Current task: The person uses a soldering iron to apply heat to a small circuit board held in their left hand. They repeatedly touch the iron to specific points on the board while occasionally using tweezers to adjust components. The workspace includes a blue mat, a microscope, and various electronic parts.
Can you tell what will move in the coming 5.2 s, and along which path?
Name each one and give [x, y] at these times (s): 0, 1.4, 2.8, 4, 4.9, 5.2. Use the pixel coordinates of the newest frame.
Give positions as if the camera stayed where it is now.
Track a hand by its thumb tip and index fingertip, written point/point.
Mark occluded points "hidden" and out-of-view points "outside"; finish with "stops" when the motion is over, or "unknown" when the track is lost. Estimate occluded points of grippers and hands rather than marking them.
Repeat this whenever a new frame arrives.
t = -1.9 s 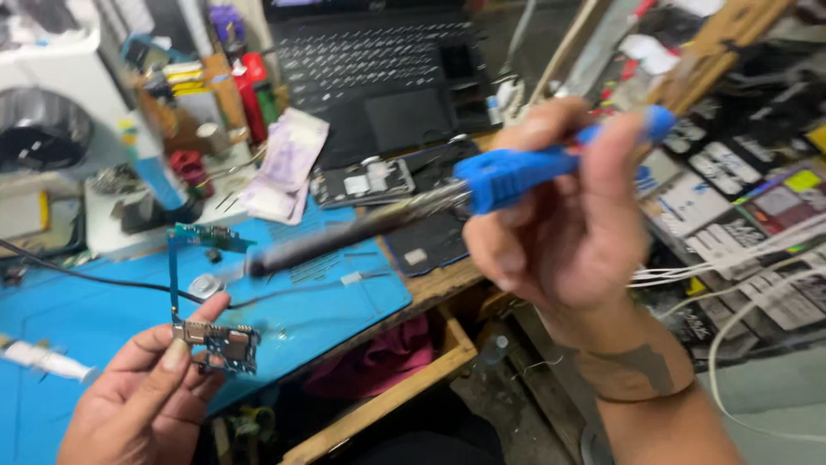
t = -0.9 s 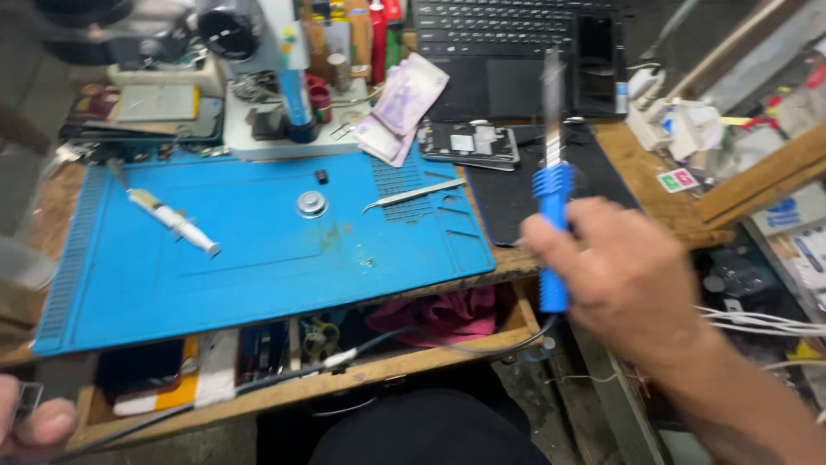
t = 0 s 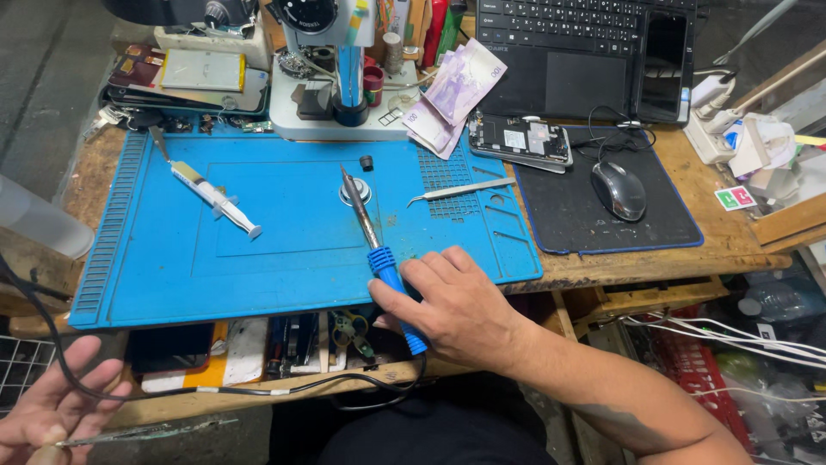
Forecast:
phone circuit board: [136, 433] [169, 405] [272, 243] [275, 222] [264, 188] [270, 162]
curved metal tweezers: [462, 190] [462, 190] [433, 127] [406, 182] stops
left hand: [68, 420]/[85, 353] [118, 408]/[118, 394] [255, 265]/[252, 242] [272, 258]/[266, 233] [251, 217]/[262, 177] [262, 163]/[273, 140]
right hand: [382, 323]/[376, 287] [402, 328]/[388, 291] [445, 150]/[448, 133] [422, 201]/[417, 183] stops

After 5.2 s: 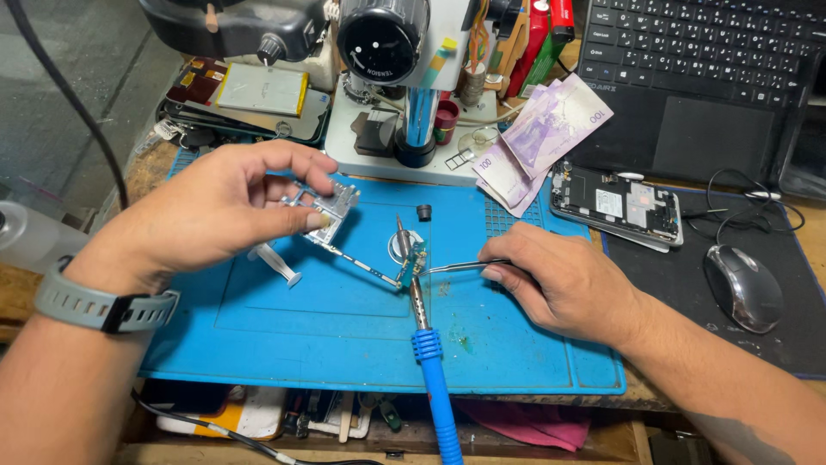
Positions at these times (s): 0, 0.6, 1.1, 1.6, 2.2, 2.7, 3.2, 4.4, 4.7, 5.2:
phone circuit board: [324, 217] [365, 192] [369, 187] stops
curved metal tweezers: [475, 265] [474, 261] [466, 267] [465, 266] [465, 267] [462, 269] stops
left hand: [315, 220]/[330, 191] [361, 183]/[368, 162] [364, 179]/[375, 153] [356, 198]/[372, 149] [362, 201]/[375, 153] [362, 195]/[377, 152] [363, 195]/[379, 152] [359, 200]/[375, 156] stops
right hand: [488, 278]/[486, 258] [492, 272]/[491, 250] [483, 275]/[482, 250] [480, 276]/[482, 249] [480, 278]/[482, 252] [479, 280]/[482, 253] [478, 282]/[482, 255] [474, 288]/[478, 261] stops

